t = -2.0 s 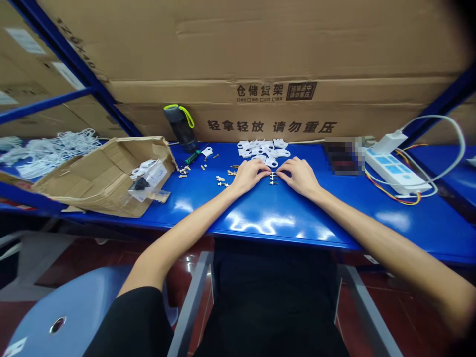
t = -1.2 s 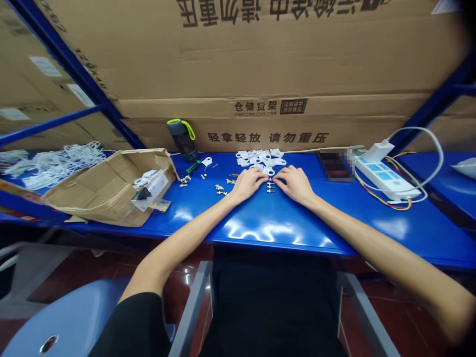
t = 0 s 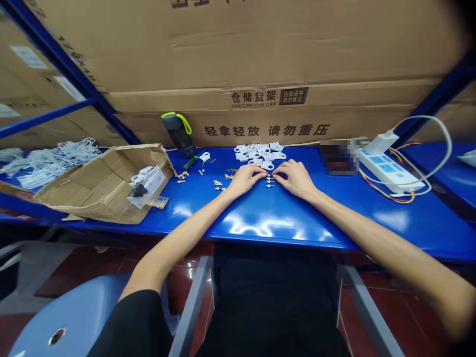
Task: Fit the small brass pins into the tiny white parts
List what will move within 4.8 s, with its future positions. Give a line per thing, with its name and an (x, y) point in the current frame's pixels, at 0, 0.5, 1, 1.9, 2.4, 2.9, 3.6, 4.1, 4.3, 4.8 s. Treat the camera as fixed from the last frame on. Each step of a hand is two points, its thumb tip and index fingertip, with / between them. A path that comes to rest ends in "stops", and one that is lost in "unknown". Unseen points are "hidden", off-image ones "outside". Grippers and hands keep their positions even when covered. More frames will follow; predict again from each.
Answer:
left hand: (266, 174)/(268, 174) (268, 172)/(268, 173) (268, 176)/(269, 176) (269, 175)/(269, 176) (268, 174)/(269, 175) (268, 173)/(268, 174) (258, 202)/(259, 187) (266, 209)/(264, 193) stops
right hand: (274, 174)/(273, 177) (274, 174)/(272, 175) (275, 174)/(274, 177) (274, 174)/(274, 178) (274, 174)/(273, 177) (274, 174)/(273, 177) (286, 206)/(284, 184) (284, 216)/(282, 193) (284, 217)/(282, 195) (286, 217)/(281, 199)

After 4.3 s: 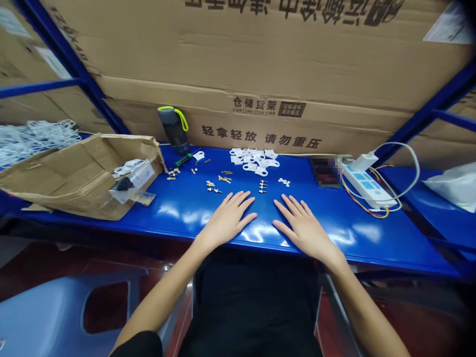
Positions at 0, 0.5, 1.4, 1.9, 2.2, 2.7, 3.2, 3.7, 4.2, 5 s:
left hand: (257, 216)/(256, 200) (255, 217)/(257, 202) (255, 217)/(256, 202) (254, 217)/(256, 203) (255, 217)/(256, 203) (251, 209)/(246, 186) (218, 174)/(220, 167) (230, 178)/(228, 181) (242, 172)/(240, 176) (270, 181)/(270, 182)
right hand: (274, 223)/(273, 202) (276, 224)/(272, 205) (275, 224)/(273, 206) (276, 225)/(273, 206) (265, 215)/(266, 188) (244, 206)/(245, 186) (216, 201)/(215, 179) (302, 165)/(293, 157) (290, 186)/(289, 183) (276, 184)/(273, 182)

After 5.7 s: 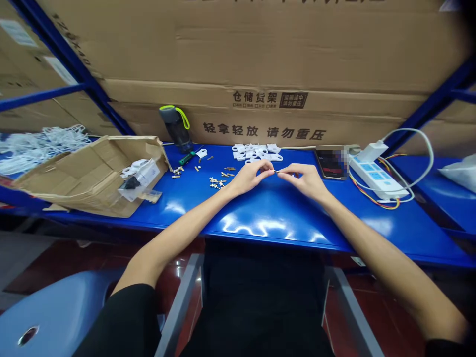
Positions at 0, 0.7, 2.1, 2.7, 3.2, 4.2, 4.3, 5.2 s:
right hand: (280, 174)/(276, 175) (292, 181)/(290, 182) (282, 179)/(281, 179) (278, 178)/(280, 177) (279, 175)/(282, 174) (278, 176)/(281, 175) stops

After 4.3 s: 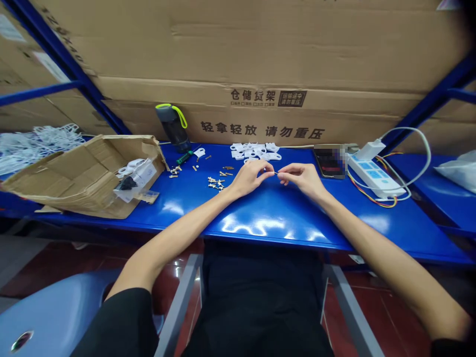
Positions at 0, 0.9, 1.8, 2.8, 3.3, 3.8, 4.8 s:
small brass pin: (276, 173) (274, 172) (272, 177) (272, 180) (265, 189) stops
tiny white plastic part: (278, 174) (276, 172) (274, 176) (272, 180) (265, 189) (263, 192) (263, 192)
left hand: (275, 173)/(272, 174) (272, 172)/(271, 174) (270, 178)/(270, 180) (271, 181)/(271, 182) (264, 190)/(263, 188) (244, 176)/(244, 176) (263, 181)/(267, 177)
right hand: (277, 176)/(278, 175) (275, 176)/(276, 174) (275, 179)/(273, 179) (273, 178)/(273, 181) (267, 189)/(267, 191) (268, 187)/(265, 186) (270, 181)/(267, 178)

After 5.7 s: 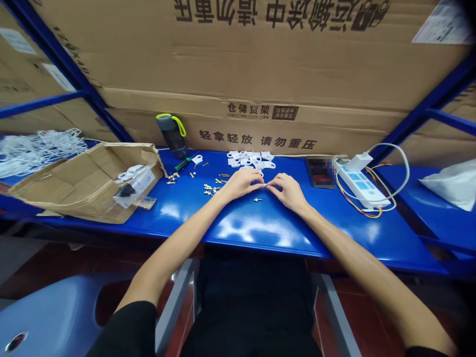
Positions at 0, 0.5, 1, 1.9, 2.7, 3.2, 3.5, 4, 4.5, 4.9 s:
right hand: (267, 185)/(266, 188) (283, 173)/(279, 174) (275, 182)/(273, 179) (278, 180)/(276, 182) (273, 181)/(268, 179) (274, 186)/(271, 185) (271, 184)/(267, 185) stops

